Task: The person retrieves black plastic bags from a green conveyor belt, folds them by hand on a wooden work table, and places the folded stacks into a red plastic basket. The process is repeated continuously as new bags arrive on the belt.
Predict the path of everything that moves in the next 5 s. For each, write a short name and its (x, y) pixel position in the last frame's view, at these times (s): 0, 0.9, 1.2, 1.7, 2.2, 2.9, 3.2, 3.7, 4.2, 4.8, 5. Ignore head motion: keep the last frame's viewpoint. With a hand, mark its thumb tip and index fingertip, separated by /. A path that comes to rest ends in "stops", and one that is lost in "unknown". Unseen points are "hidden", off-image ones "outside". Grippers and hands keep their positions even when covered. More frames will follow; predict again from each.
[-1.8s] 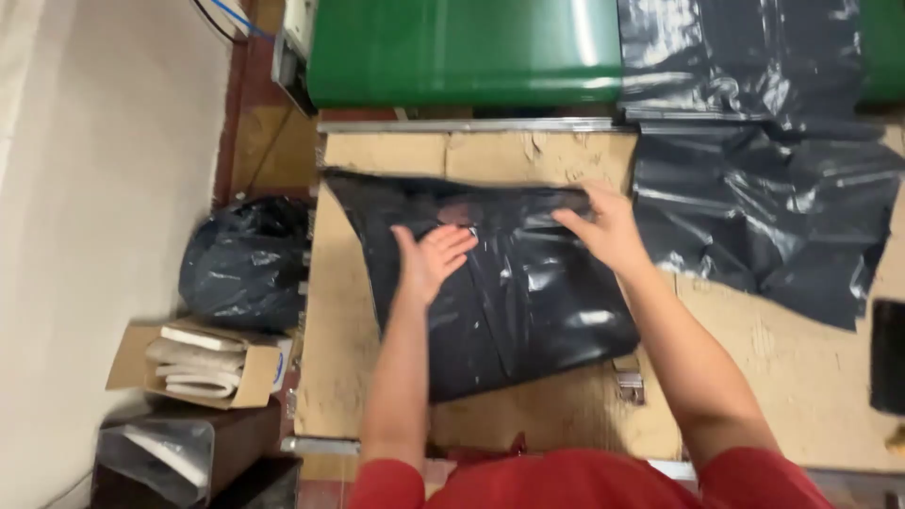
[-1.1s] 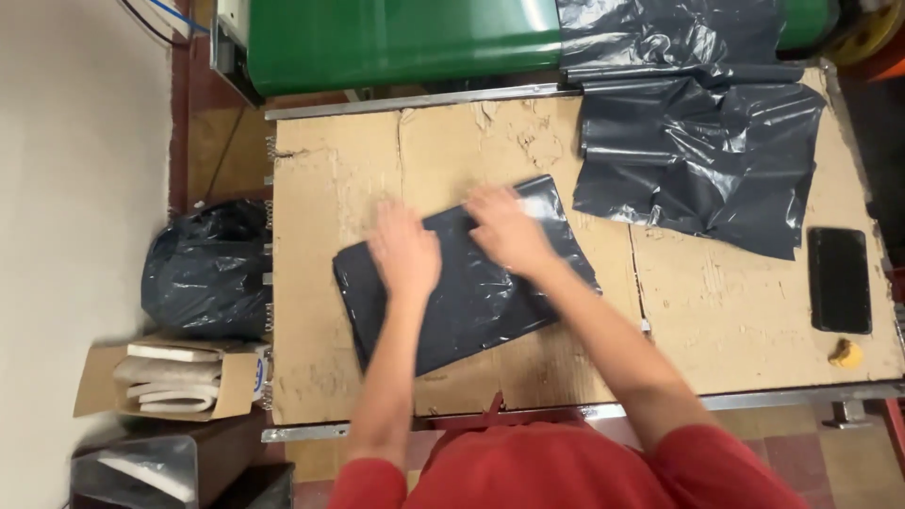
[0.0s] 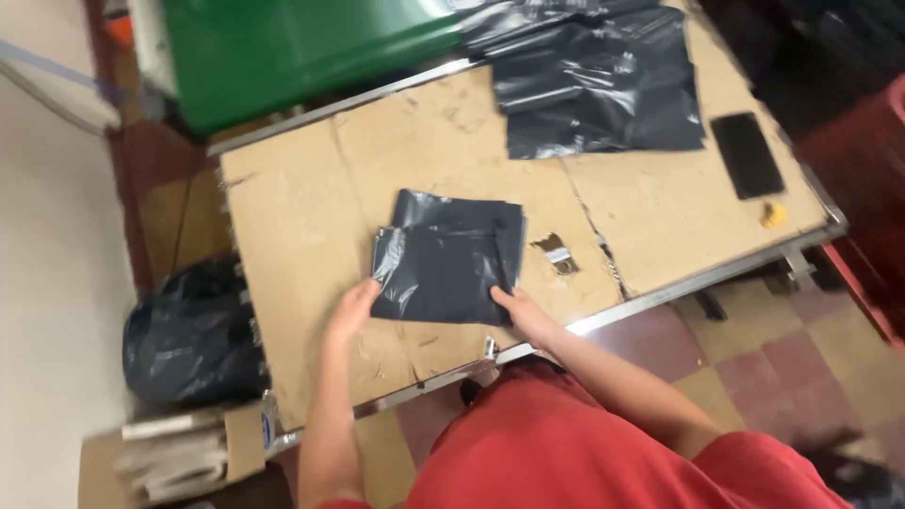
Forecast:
black plastic bag: (447, 262) (356, 293) stops
black plastic bag: (594, 49) (560, 30) (560, 30) (582, 90) (580, 149) (542, 161) (555, 147) (562, 132) (582, 166) (579, 171) (586, 167)
left hand: (378, 280)/(379, 283) (529, 96)/(499, 105) (518, 101)/(491, 108) (449, 181)/(460, 199) (505, 224)/(486, 230) (463, 129)/(457, 128) (480, 122)/(446, 103) (597, 133)/(575, 98) (518, 144)/(500, 155) (487, 170)/(459, 152) (537, 158)/(525, 132)
right hand: (486, 285)/(486, 286) (675, 59)/(713, 49) (670, 63)/(696, 27) (712, 116)/(703, 96) (720, 216)/(715, 204) (616, 109)/(618, 112) (626, 96)/(636, 97) (608, 63)/(635, 51) (652, 88)/(650, 81) (692, 181)/(672, 181) (603, 150)/(599, 129)

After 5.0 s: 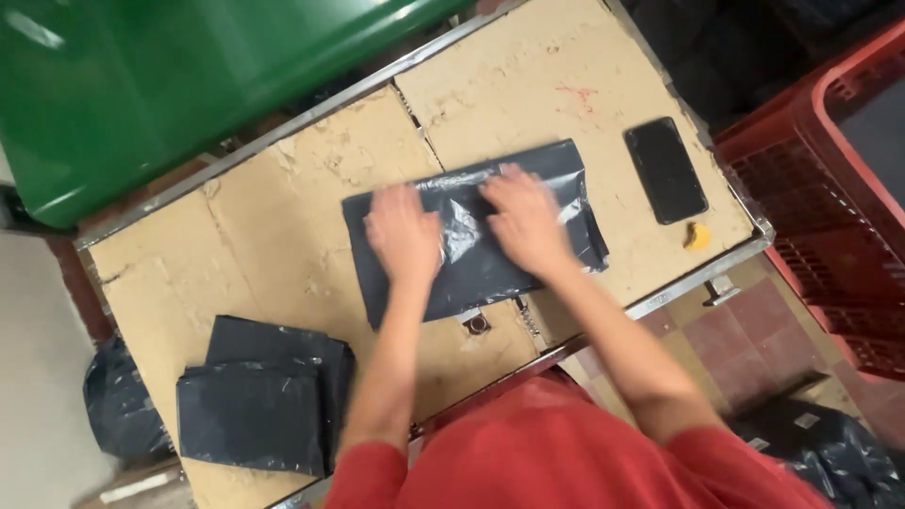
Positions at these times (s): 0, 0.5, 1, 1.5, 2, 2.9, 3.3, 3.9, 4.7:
black plastic bag: (263, 396) (263, 396) (263, 396) (263, 396) (273, 386) (288, 375) (493, 248) (518, 250) outside
black plastic bag: (474, 233) (469, 228) (503, 262) (531, 246) (467, 294) (467, 294) hidden hidden hidden
left hand: (431, 213)/(411, 187) (422, 300)/(382, 261) (470, 239)/(473, 265) (469, 230)/(448, 231) (181, 430)/(171, 433) (224, 388)/(204, 380) (418, 238)/(397, 206) (487, 207)/(459, 197) outside
right hand: (488, 213)/(482, 189) (534, 172)/(569, 130) (534, 325)/(541, 335) (582, 269)/(588, 278) (338, 392)/(326, 360) (328, 373)/(323, 304) (536, 261)/(538, 244) (564, 242)/(575, 192) outside

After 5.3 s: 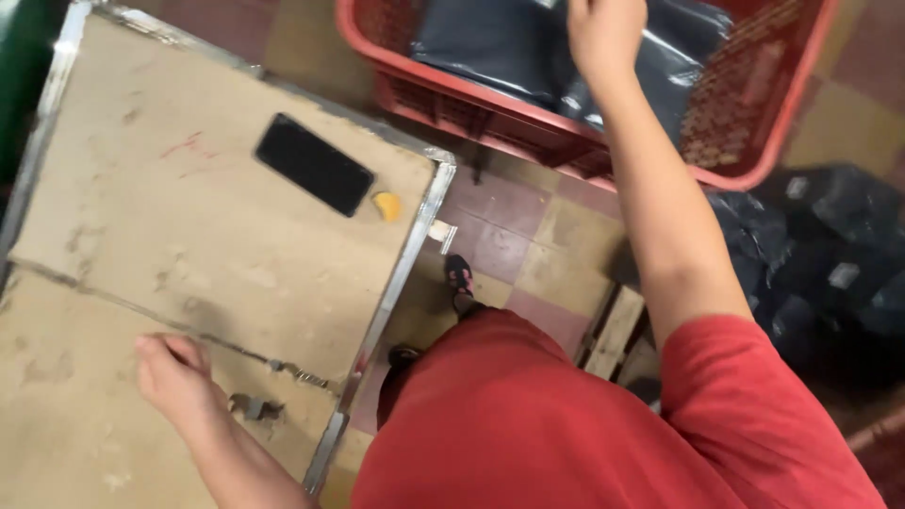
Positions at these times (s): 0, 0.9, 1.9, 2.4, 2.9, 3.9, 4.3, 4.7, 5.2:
black plastic bag: hidden hidden outside (13, 246) (91, 269) stops
left hand: (151, 339)/(189, 361) outside outside outside outside outside outside (66, 491)/(28, 484) outside
right hand: (557, 2)/(577, 15) (35, 264)/(76, 257) (89, 270)/(96, 257) (161, 304)/(159, 298) outside (163, 428)/(183, 406) (68, 419)/(67, 394) outside outside

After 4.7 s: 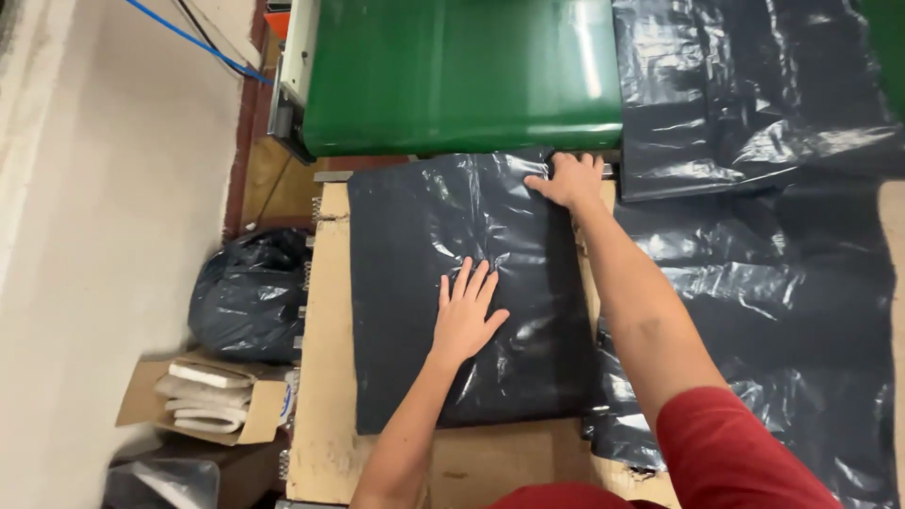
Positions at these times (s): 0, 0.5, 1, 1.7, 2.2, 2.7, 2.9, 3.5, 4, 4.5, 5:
black plastic bag: (470, 290) (467, 343) (459, 365) (485, 390) (426, 379) (403, 383) stops
black plastic bag: (756, 226) (756, 226) (756, 226) (756, 226) (756, 226) (755, 287) (744, 274) (733, 342) (729, 392) (664, 318) (672, 311)
left hand: (506, 311)/(495, 274) (358, 262)/(419, 263) (386, 395)/(364, 372) (412, 357)/(435, 390) (371, 362)/(357, 358) (613, 396)/(645, 346) (641, 382)/(669, 354) outside (706, 401)/(685, 380) (594, 238)/(568, 220) (740, 369)/(734, 325)
right hand: (530, 177)/(557, 168) (561, 323)/(552, 320) (588, 426)/(570, 404) (504, 461)/(504, 462) (575, 459)/(582, 445) (658, 399)/(665, 404) (697, 390)/(698, 391) outside (895, 483)/outside (792, 275)/(808, 273) (790, 245)/(811, 231)

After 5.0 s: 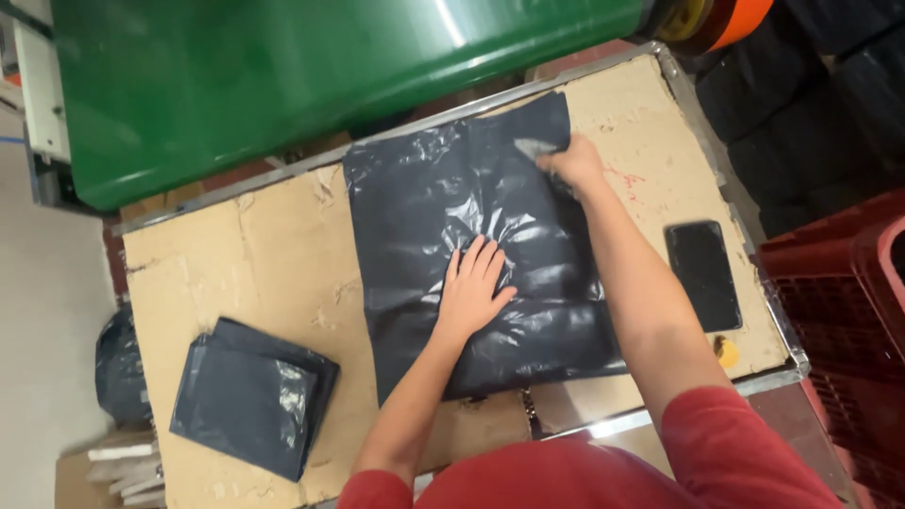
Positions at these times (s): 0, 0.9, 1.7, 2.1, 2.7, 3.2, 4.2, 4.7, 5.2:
black plastic bag: (254, 399) (254, 399) (254, 399) (254, 399) (254, 399) (274, 385) hidden hidden hidden
black plastic bag: (481, 252) (483, 331) (517, 372) (549, 355) (575, 388) (431, 419) (217, 408) (208, 409) (233, 475)
left hand: (516, 288)/(503, 252) (371, 308)/(356, 284) (508, 424)/(500, 418) (485, 323)/(488, 336) (492, 399)/(490, 407) (162, 411)/(151, 408) (161, 405)/(157, 402) (214, 393)/(167, 376) (221, 457)/(217, 445)
right hand: (538, 164)/(557, 145) (599, 357)/(593, 355) (492, 466)/(485, 439) (577, 401)/(568, 394) (604, 406)/(590, 389) (467, 407)/(474, 410) (276, 407)/(292, 388) (239, 489)/(220, 442) (284, 460)/(289, 405)

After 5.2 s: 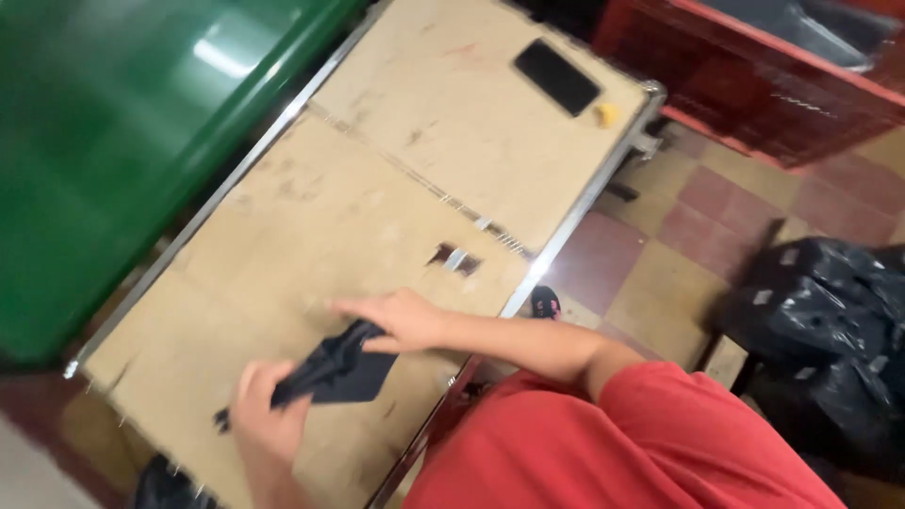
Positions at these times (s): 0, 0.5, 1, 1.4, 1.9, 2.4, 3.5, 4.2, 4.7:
black plastic bag: (322, 370) (781, 25) (867, 17) (831, 42) (864, 8) (864, 8) hidden hidden hidden
left hand: (305, 381)/(294, 368) (633, 126)/(611, 103) (623, 148)/(622, 147) (619, 156)/(617, 153) (630, 147)/(626, 147) (607, 167)/(606, 170) (340, 379)/(346, 375) (319, 369)/(325, 383) (319, 366)/(327, 389)
right hand: (358, 350)/(333, 308) (779, 67)/(778, 69) (873, 38)/(868, 37) (832, 70)/(843, 84) (821, 53)/outside (783, 74)/(792, 21) (432, 222)/(424, 194) stops

